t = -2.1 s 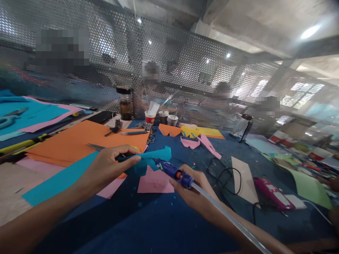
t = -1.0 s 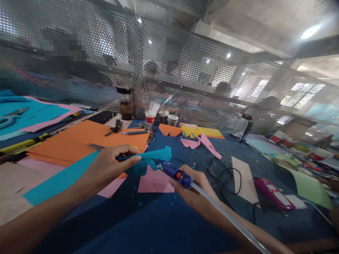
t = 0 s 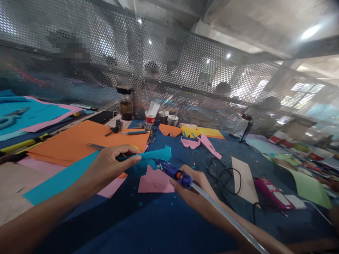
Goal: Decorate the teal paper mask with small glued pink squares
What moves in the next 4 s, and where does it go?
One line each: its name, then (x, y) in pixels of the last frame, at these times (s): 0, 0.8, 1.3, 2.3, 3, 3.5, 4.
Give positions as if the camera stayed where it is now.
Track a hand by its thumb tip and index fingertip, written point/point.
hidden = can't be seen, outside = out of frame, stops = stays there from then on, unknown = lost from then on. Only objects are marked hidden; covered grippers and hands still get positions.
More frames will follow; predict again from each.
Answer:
teal paper mask: (150, 158) (150, 158) (151, 158) (149, 158) (146, 153) stops
blue hot glue gun: (175, 174) (175, 174) (175, 174) (180, 165) (181, 179) (178, 181) (174, 183)
left hand: (142, 156)/(142, 158) (143, 156)/(142, 158) (142, 156)/(141, 158) (141, 155)/(140, 158) (137, 150)/(136, 151) stops
right hand: (173, 181)/(183, 185) (175, 183)/(183, 185) (176, 183)/(183, 185) (173, 177)/(173, 173) (183, 189)/(188, 189) (182, 191)/(188, 190) (178, 193)/(183, 191)

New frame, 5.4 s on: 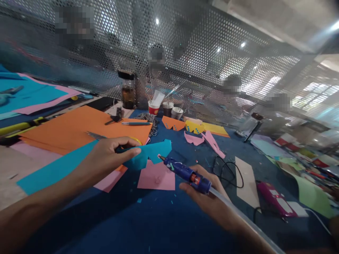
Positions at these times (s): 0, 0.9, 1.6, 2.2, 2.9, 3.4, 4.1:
blue hot glue gun: (186, 174) (179, 179) (177, 179) (177, 179) (183, 175) (189, 173) (183, 177)
small pink paper square: (159, 156) (156, 155) (156, 156) (156, 156) (154, 153) (152, 150) (154, 153)
right hand: (181, 184)/(186, 181) (176, 189)/(178, 178) (180, 189)/(178, 177) (179, 189)/(178, 177) (176, 187)/(181, 180) (183, 184)/(186, 183) (179, 184)/(185, 186)

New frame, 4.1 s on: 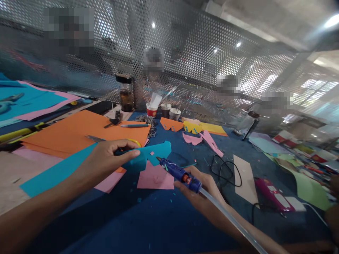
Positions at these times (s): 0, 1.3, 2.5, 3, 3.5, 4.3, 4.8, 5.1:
blue hot glue gun: (180, 176) (179, 175) (179, 175) (179, 175) (179, 175) (185, 171) (179, 179) (176, 184)
right hand: (177, 182)/(183, 184) (177, 182)/(181, 182) (178, 181)/(183, 183) (180, 182)/(183, 183) (181, 183)/(184, 183) (178, 182)/(183, 181) (181, 190)/(184, 188) (180, 194)/(184, 192)

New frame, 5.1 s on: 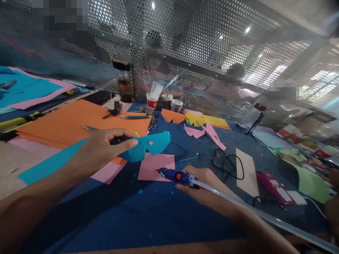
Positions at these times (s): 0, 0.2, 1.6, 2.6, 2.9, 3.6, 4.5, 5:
blue hot glue gun: (177, 176) (176, 176) (185, 168) (181, 168) (180, 168) (179, 169) (180, 169) (186, 165)
small pink paper square: (157, 171) (157, 171) (158, 153) (157, 149) (158, 149) (158, 150) (158, 150) (156, 147)
left hand: (138, 140)/(136, 141) (138, 141)/(137, 142) (140, 142)/(139, 144) (141, 143)/(140, 146) (140, 144)/(140, 146) (140, 145)/(140, 148) (138, 144)/(139, 149) (139, 142)/(139, 144)
right hand: (181, 187)/(185, 185) (180, 186)/(184, 184) (183, 178)/(186, 177) (184, 179)/(182, 171) (185, 179)/(181, 171) (184, 180)/(180, 170) (184, 179)/(180, 170) (182, 175)/(186, 175)

